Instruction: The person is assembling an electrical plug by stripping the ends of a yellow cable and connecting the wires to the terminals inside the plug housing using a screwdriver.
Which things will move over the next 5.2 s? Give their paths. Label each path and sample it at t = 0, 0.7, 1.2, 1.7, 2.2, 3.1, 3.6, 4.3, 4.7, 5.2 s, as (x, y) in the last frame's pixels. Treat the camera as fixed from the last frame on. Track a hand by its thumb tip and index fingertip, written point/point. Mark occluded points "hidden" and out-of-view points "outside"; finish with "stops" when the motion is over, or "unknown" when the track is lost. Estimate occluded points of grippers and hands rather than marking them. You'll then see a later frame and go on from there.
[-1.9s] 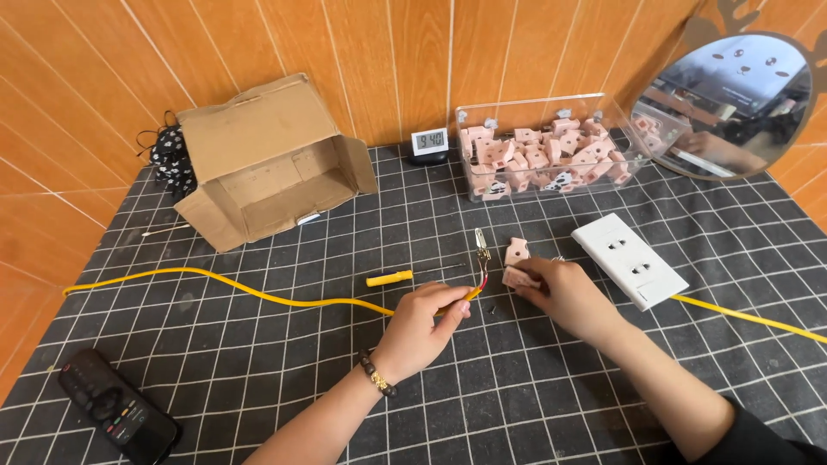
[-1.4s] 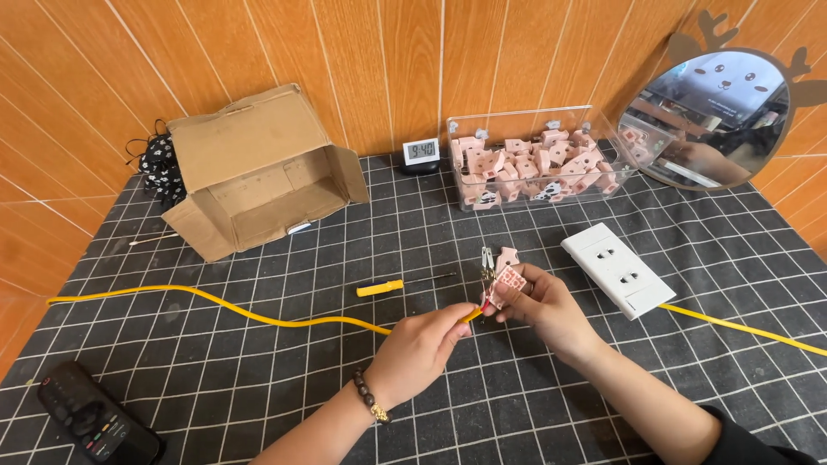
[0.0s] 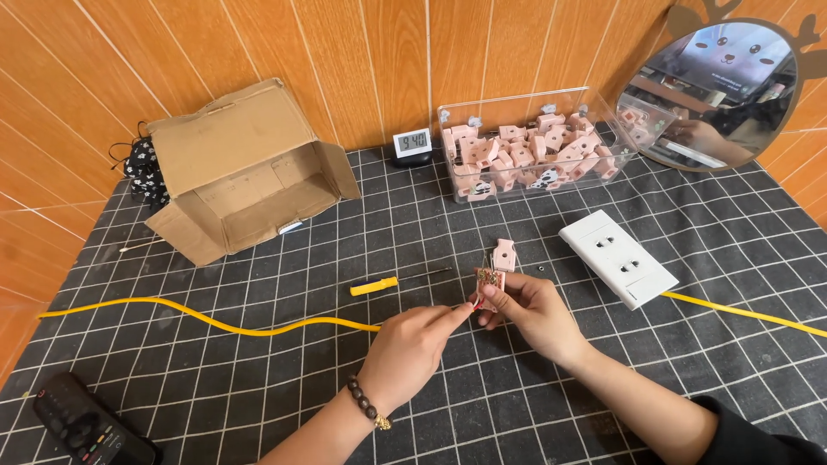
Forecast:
yellow cable: (256, 332) (256, 345) (260, 344) (255, 352) (270, 353) (267, 356) (260, 340) (255, 335) stops
pink plug housing base: (488, 287) (493, 291) (472, 320) (468, 328) (470, 330) (469, 331) (480, 312) stops
pink plug housing cover: (504, 254) (504, 254) (504, 254) (504, 254) (510, 257) (454, 292) (424, 311) (475, 320) stops
left hand: (439, 327)/(471, 305) (450, 342)/(482, 318) (459, 313)/(458, 298) (457, 316)/(466, 305) (488, 264)/(510, 256) (437, 303)/(424, 280) (433, 328)/(434, 291) (476, 342)/(479, 311) (477, 346)/(474, 319) (469, 341)/(475, 309)
right hand: (487, 288)/(475, 300) (493, 287)/(473, 280) (467, 316)/(454, 337) (460, 331)/(452, 343) (463, 326)/(462, 344) (461, 330)/(460, 351) (475, 308)/(463, 320) (471, 318)/(458, 329) (473, 319)/(459, 328) (474, 329)/(459, 322)

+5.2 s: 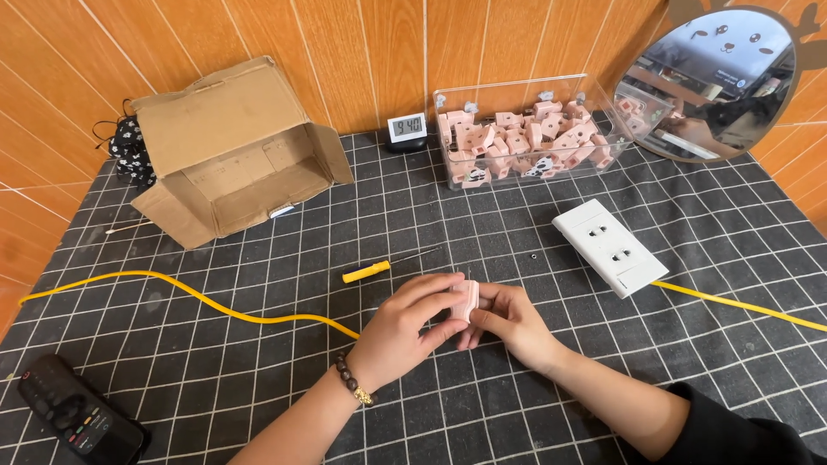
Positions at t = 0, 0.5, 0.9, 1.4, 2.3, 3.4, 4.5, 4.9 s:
pink plug housing base: (473, 300) (479, 296) (466, 303) (436, 292) (439, 297) (448, 295) (438, 290) (438, 292)
pink plug housing cover: (463, 301) (473, 297) (463, 299) (439, 289) (441, 295) (449, 293) (441, 288) (441, 290)
left hand: (460, 325)/(467, 294) (469, 328)/(471, 293) (457, 311)/(449, 267) (431, 281)/(435, 276) (440, 283)/(440, 280) (448, 292)/(447, 283) (433, 285)/(433, 272) (434, 285)/(436, 271)
right hand: (465, 314)/(450, 307) (454, 310)/(447, 303) (453, 315)/(440, 296) (479, 285)/(474, 269) (456, 312)/(453, 305) (449, 300)/(448, 277) (503, 283)/(499, 268) (513, 287)/(505, 277)

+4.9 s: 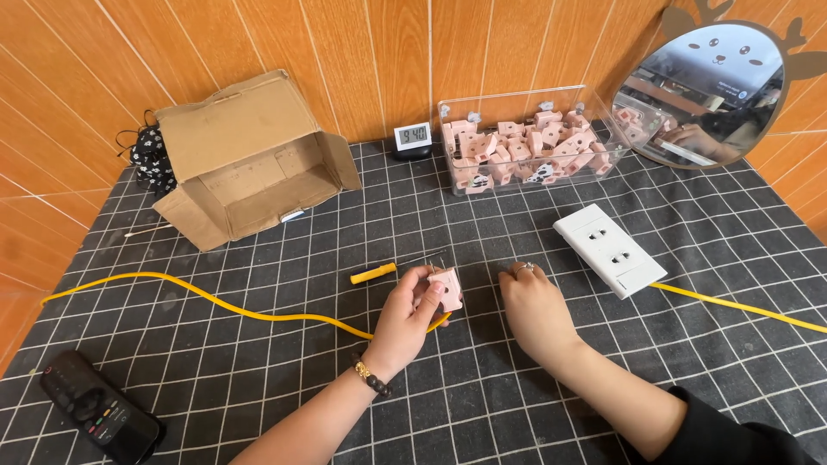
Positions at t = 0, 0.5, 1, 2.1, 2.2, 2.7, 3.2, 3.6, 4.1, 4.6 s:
yellow cable: (258, 316) (259, 317) (261, 315) (266, 297) stops
pink plug housing base: (445, 292) (469, 303) (471, 303) (490, 258) (488, 258) (490, 260) (489, 265) stops
pink plug housing cover: (447, 289) (461, 303) (461, 304) (488, 257) (488, 257) (486, 260) (480, 267) stops
yellow-handled screwdriver: (389, 267) (389, 267) (389, 267) (411, 262) (427, 274) (426, 286) (429, 287) (428, 281) (424, 285) (418, 285)
small dark screw: hidden hidden hidden (490, 261) (488, 261) (485, 263) (478, 270) (479, 268) (477, 271) (475, 274)
left hand: (441, 285)/(443, 273) (457, 301)/(460, 286) (457, 300)/(464, 285) (418, 279)/(414, 257) (428, 288)/(430, 269) (429, 290)/(426, 286) (438, 300)/(427, 277) (417, 295)/(432, 292) (422, 293)/(423, 282) (415, 284)/(412, 286)
right hand: (517, 289)/(509, 280) (468, 297)/(458, 301) (469, 296)/(462, 306) (487, 271)/(484, 266) (487, 271)/(486, 268) (483, 273)/(486, 272) (475, 280)/(485, 279) stops

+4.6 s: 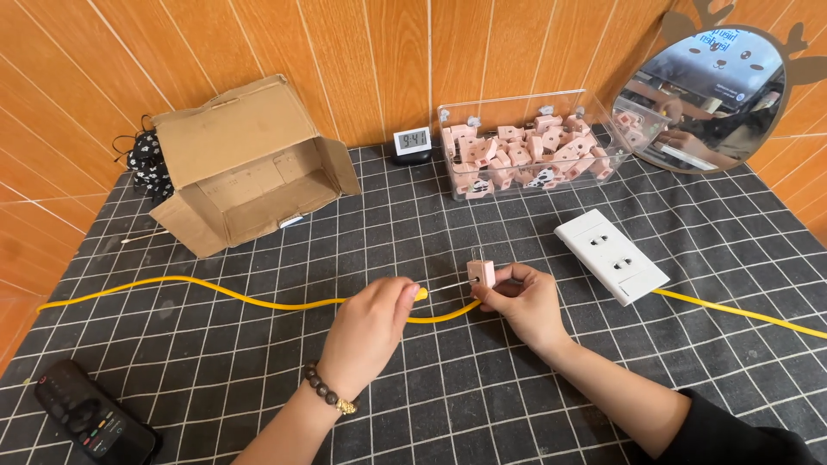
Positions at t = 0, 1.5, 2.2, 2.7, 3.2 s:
yellow-handled screwdriver: (419, 293) (416, 294) (419, 291) (386, 271) (382, 277)
left hand: (415, 292)/(412, 293) (415, 293)/(407, 304) (420, 297)/(427, 289) (379, 276)/(392, 258) (492, 414)/(507, 389)
right hand: (474, 288)/(483, 287) (473, 288)/(481, 286) (472, 289)/(481, 283) (472, 286)/(479, 279) (501, 275)/(484, 240)

